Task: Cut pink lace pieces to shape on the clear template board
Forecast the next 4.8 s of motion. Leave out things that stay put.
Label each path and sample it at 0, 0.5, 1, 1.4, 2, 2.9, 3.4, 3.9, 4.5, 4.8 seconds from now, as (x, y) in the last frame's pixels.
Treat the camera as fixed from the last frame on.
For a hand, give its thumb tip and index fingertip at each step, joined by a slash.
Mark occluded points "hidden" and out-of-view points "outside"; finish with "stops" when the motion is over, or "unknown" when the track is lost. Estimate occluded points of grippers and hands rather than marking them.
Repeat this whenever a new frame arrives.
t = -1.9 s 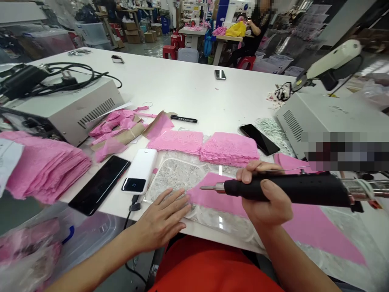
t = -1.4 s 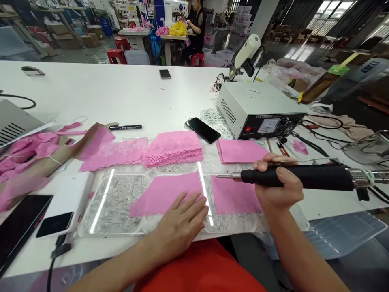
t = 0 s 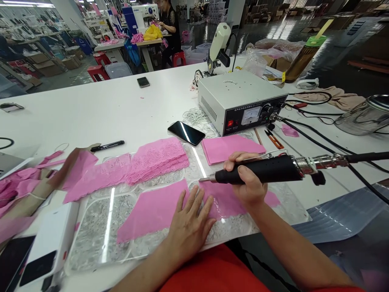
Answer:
black handheld cutting tool: (263, 170) (308, 172) (341, 184) (354, 184) (341, 180) (369, 190) (365, 186) outside outside outside
left hand: (210, 216)/(213, 198) (210, 221)/(214, 205) (214, 223)/(219, 206) (211, 218)/(216, 200) (211, 217)/(216, 200) (215, 219)/(220, 203) stops
right hand: (239, 167)/(239, 162) (280, 166)/(279, 159) (315, 176)/(312, 167) (326, 175)/(324, 167) (314, 171)/(313, 164) (333, 180)/(331, 171) (334, 177)/(333, 171) (358, 190)/(355, 181) outside/(386, 192) (388, 204)/(385, 194)

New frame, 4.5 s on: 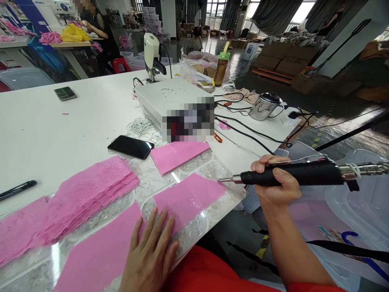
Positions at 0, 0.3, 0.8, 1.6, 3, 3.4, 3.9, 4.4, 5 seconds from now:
black handheld cutting tool: (295, 174) (293, 176) (304, 178) (296, 182) (237, 170) (228, 173) (222, 175) (203, 186) (200, 184)
left hand: (174, 238)/(175, 217) (175, 238)/(176, 217) (174, 241)/(177, 223) (176, 258)/(176, 236) (178, 264)/(174, 240) (173, 266)/(173, 240) (177, 268)/(173, 243) (180, 274)/(173, 249) (179, 275)/(172, 250)
right hand: (274, 172)/(270, 166) (273, 174)/(270, 167) (284, 174)/(280, 169) (281, 180)/(278, 173) (218, 170)/(217, 165) (209, 175)/(207, 169) (204, 176)/(203, 171) (183, 190)/(180, 182) (180, 190)/(178, 184)

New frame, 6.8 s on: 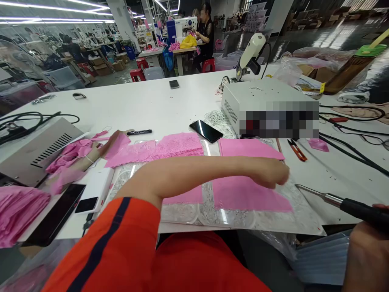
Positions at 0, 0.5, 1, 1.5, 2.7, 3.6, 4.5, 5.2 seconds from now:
black handheld cutting tool: hidden outside (350, 232) (350, 232) (350, 232) hidden hidden hidden
lined pink lace piece: (246, 195) (245, 196) (184, 185) (179, 187) (167, 189) (159, 196) (112, 158) (105, 156)
left hand: (268, 184)/(273, 188) (274, 196)/(275, 194) (171, 173)/(175, 176) (148, 192)/(153, 196) (141, 196)/(149, 196) (139, 207)/(142, 207) (105, 162)/(107, 166) (149, 148)/(153, 151)

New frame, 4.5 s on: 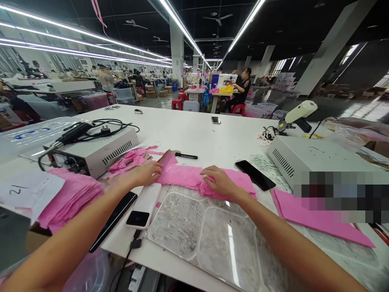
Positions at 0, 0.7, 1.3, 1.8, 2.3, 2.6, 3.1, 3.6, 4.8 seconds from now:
thin pink lace piece: hidden (221, 178) (225, 177) (215, 231) stops
thin pink lace piece: hidden hidden hidden hidden (225, 179) (225, 178) (225, 178) (229, 177) (276, 171)
left hand: (162, 174)/(161, 178) (206, 174)/(207, 178) (202, 176)/(203, 181) (183, 222)/(182, 229) (203, 184)/(205, 188) (202, 181)/(204, 186) (202, 180)/(203, 186) (203, 178)/(205, 184) (251, 180)/(249, 181)
right hand: (207, 178)/(202, 178) (241, 189)/(235, 187) (248, 189)/(240, 187) (248, 249)/(236, 245) (230, 187)/(224, 185) (232, 189)/(224, 186) (232, 189)/(224, 187) (209, 183)/(210, 187) (310, 170)/(308, 172)

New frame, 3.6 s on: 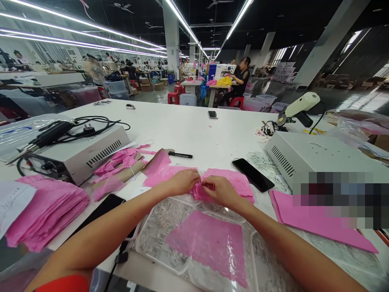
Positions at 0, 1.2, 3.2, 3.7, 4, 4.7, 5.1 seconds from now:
thin pink lace piece: (225, 179) (276, 174) (323, 277) stops
plain pink mesh piece: hidden hidden (322, 212) (322, 214) (317, 210) (336, 215) (322, 215)
left hand: (197, 181)/(199, 186) (248, 182)/(246, 183) (296, 217)/(292, 207) (296, 215)/(292, 207) (296, 213)/(292, 206) (305, 208)/(301, 208) (305, 202)/(301, 208)
right hand: (203, 187)/(204, 191) (316, 175)/(312, 176) (345, 232)/(335, 233) (345, 233)/(335, 234) (324, 226)/(318, 221) (316, 213)/(311, 217) (348, 230)/(337, 226)

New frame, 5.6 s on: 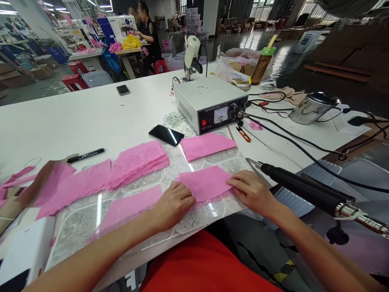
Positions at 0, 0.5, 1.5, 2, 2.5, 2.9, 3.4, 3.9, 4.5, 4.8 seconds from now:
plain pink mesh piece: (205, 183) (207, 183) (198, 180) (198, 179) (198, 179) (196, 180) (190, 187) (133, 217) (131, 222) (134, 220)
plain pink mesh piece: (206, 185) (208, 185) (200, 182) (199, 180) (200, 181) (197, 181) (213, 189) (204, 194) stops
left hand: (193, 200)/(194, 205) (195, 201)/(194, 208) (236, 184)/(237, 189) (233, 184)/(230, 191) (233, 185)/(229, 189) (231, 183)/(231, 190) (183, 165)/(183, 171) (106, 208)/(111, 212) (87, 252)/(96, 248) (88, 250)/(95, 247)
right hand: (235, 184)/(226, 184) (244, 185)/(235, 181) (246, 183)/(240, 182) (246, 183)/(239, 180) (245, 186)/(244, 181) (245, 184)/(243, 181) (222, 196)/(223, 191) (170, 206)/(167, 212) (164, 197)/(162, 197) (167, 191)/(166, 195)

